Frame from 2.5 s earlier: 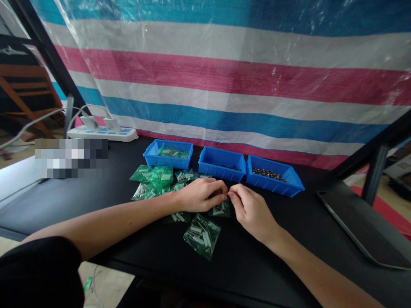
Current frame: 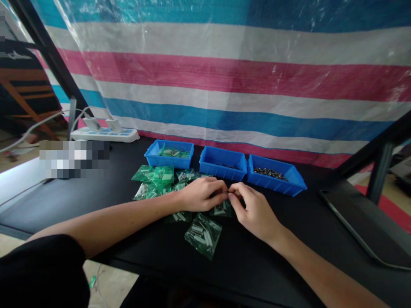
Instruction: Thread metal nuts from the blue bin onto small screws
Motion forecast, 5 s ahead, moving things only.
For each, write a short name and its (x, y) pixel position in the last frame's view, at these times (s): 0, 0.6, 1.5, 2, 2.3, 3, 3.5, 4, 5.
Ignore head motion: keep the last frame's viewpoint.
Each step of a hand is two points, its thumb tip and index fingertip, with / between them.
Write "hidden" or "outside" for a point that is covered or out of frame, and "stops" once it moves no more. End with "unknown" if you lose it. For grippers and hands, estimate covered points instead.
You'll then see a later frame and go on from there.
left hand: (228, 196)/(226, 196) (228, 191)/(224, 196) (224, 194)/(228, 190) (226, 192)/(223, 195) (227, 193)/(224, 196) (228, 193)/(225, 196) (228, 197)/(225, 197) (208, 161)/(210, 164) (184, 181)/(184, 182)
right hand: (231, 194)/(229, 196) (232, 192)/(227, 194) (230, 194)/(230, 198) (231, 195)/(228, 196) (232, 193)/(229, 198) (232, 194)/(229, 195) (231, 193)/(230, 200) (282, 161)/(284, 157) (240, 202)/(240, 204)

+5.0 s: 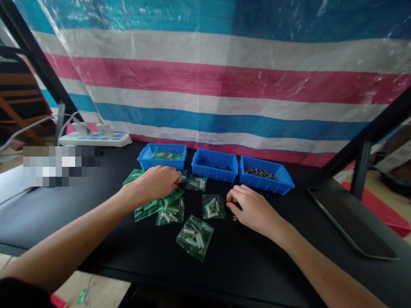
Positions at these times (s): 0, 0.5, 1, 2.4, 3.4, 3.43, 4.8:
small green bag of metal parts: (213, 206) (213, 206) (213, 206) (213, 206) hidden hidden (204, 209)
left hand: (175, 184)/(175, 185) (183, 187)/(182, 186) (185, 187)/(185, 186) (194, 185)/(194, 186) (237, 215)/(240, 220) (240, 214)/(242, 220) (215, 217)/(218, 200)
right hand: (231, 203)/(230, 205) (232, 200)/(232, 204) (231, 201)/(232, 204) (231, 201)/(232, 204) (239, 190)/(239, 194) (241, 188)/(241, 192) (232, 187)/(228, 191)

